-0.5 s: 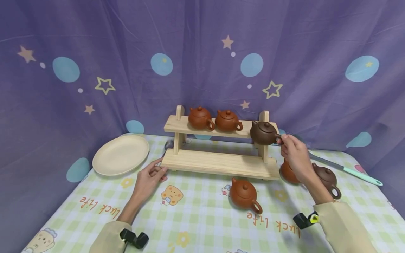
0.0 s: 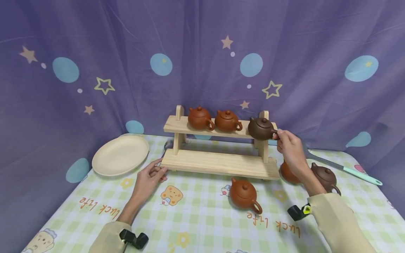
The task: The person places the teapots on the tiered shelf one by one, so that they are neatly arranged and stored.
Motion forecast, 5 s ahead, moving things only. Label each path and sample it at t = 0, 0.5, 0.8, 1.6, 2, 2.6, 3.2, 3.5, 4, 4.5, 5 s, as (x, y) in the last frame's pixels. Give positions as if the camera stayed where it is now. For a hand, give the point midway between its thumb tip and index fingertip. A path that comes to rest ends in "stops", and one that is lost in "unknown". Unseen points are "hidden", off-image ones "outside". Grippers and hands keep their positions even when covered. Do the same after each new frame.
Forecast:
right hand: (271, 134) (267, 130) (264, 128) (264, 125) (272, 129) (272, 159) (266, 187) (262, 197) (256, 202) (250, 206) (252, 207)

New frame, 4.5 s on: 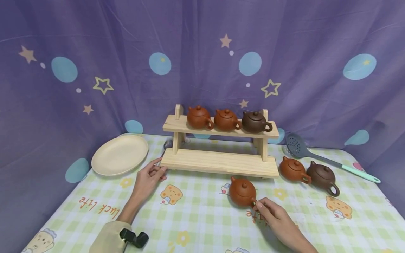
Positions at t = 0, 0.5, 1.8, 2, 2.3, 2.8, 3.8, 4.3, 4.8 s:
round red clay teapot: (242, 192) (242, 192) (241, 190) (239, 189) (236, 185) (230, 180) (215, 168) (207, 161) (201, 158)
right hand: (250, 205) (251, 205) (253, 199) (252, 197) (249, 193) (243, 188) (227, 176) (216, 170) (209, 167)

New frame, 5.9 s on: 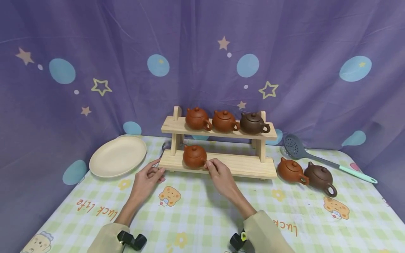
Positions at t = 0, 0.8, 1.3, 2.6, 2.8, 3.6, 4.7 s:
right hand: (201, 165) (205, 163) (220, 166) (282, 175) (292, 176) (308, 176) (298, 178)

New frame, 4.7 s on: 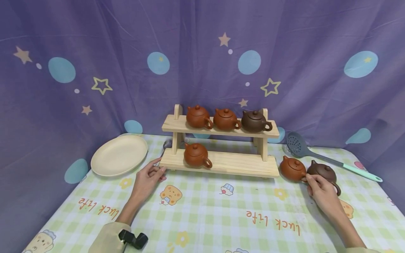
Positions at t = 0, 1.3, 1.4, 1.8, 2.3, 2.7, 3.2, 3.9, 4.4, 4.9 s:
squat red clay teapot: (293, 169) (294, 171) (294, 171) (294, 168) (292, 168) (286, 167) (270, 167) (252, 165) (241, 162) (233, 161)
right hand: (301, 177) (304, 178) (305, 178) (307, 177) (306, 176) (300, 174) (284, 174) (264, 170) (252, 166) (243, 165)

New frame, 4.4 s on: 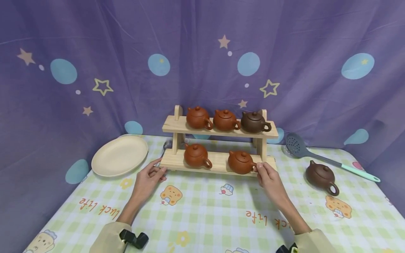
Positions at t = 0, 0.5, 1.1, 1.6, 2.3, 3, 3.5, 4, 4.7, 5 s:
squat red clay teapot: (240, 162) (233, 161) (228, 160) stops
right hand: (252, 166) (243, 165) (237, 164) (235, 165) (240, 164) (261, 168) (280, 172) (303, 179) (331, 186) (338, 186)

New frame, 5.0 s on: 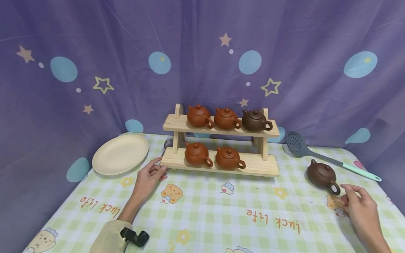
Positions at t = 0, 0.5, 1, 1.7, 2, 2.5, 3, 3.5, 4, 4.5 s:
dark brown clay teapot: (321, 175) (321, 175) (322, 175) (323, 176) (323, 176) (314, 174) (306, 171) (297, 170) (285, 167) (272, 165)
right hand: (339, 185) (335, 188) (331, 187) (333, 188) (333, 188) (326, 187) (318, 184) (309, 182) (297, 178) (284, 174)

